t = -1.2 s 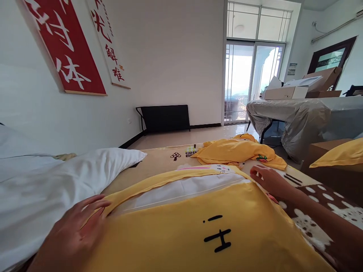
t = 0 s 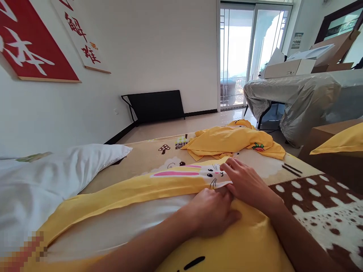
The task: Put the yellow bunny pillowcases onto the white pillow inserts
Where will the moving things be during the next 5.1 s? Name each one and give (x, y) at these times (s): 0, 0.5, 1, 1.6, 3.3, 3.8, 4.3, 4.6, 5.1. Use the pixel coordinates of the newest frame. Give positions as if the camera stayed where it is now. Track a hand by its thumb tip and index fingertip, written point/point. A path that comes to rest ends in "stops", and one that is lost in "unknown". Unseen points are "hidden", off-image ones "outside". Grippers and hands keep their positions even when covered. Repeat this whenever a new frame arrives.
yellow bunny pillowcase: (181, 193) (174, 187) (166, 189) (176, 179) (172, 181) (173, 182) (173, 183) (174, 183) (177, 182)
white pillow insert: (142, 215) (138, 226) (140, 223) (151, 203) (160, 210) (160, 210) (160, 210) (160, 210) (164, 207)
left hand: (240, 214)/(234, 200) (234, 213)/(231, 208) (232, 211)/(225, 214) (234, 209)/(233, 204) (220, 177)/(223, 168) unknown
right hand: (231, 180)/(223, 176) (229, 171)/(221, 167) (220, 172)/(214, 171) (222, 168)/(217, 163) (229, 164)/(219, 156) (231, 161)/(222, 157) (228, 162)/(221, 158) (228, 163)/(222, 157) (231, 160)/(224, 153)

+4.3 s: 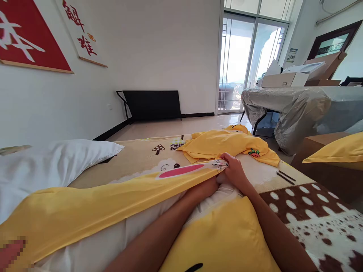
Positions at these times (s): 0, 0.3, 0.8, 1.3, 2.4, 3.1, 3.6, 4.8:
white pillow insert: (152, 217) (152, 217) (156, 213) (149, 219) (147, 224) (151, 217) (154, 213) (154, 216)

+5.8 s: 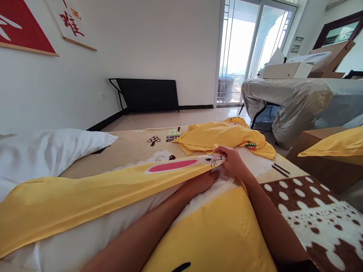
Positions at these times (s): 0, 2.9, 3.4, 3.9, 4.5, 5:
yellow bunny pillowcase: (159, 181) (157, 182) (156, 181) (156, 181) (154, 185) (155, 190)
right hand: (223, 162)/(214, 157) (215, 162)/(212, 163) (215, 164)/(209, 164) (215, 163)/(215, 167) (223, 153)/(217, 158) (222, 155)/(223, 153)

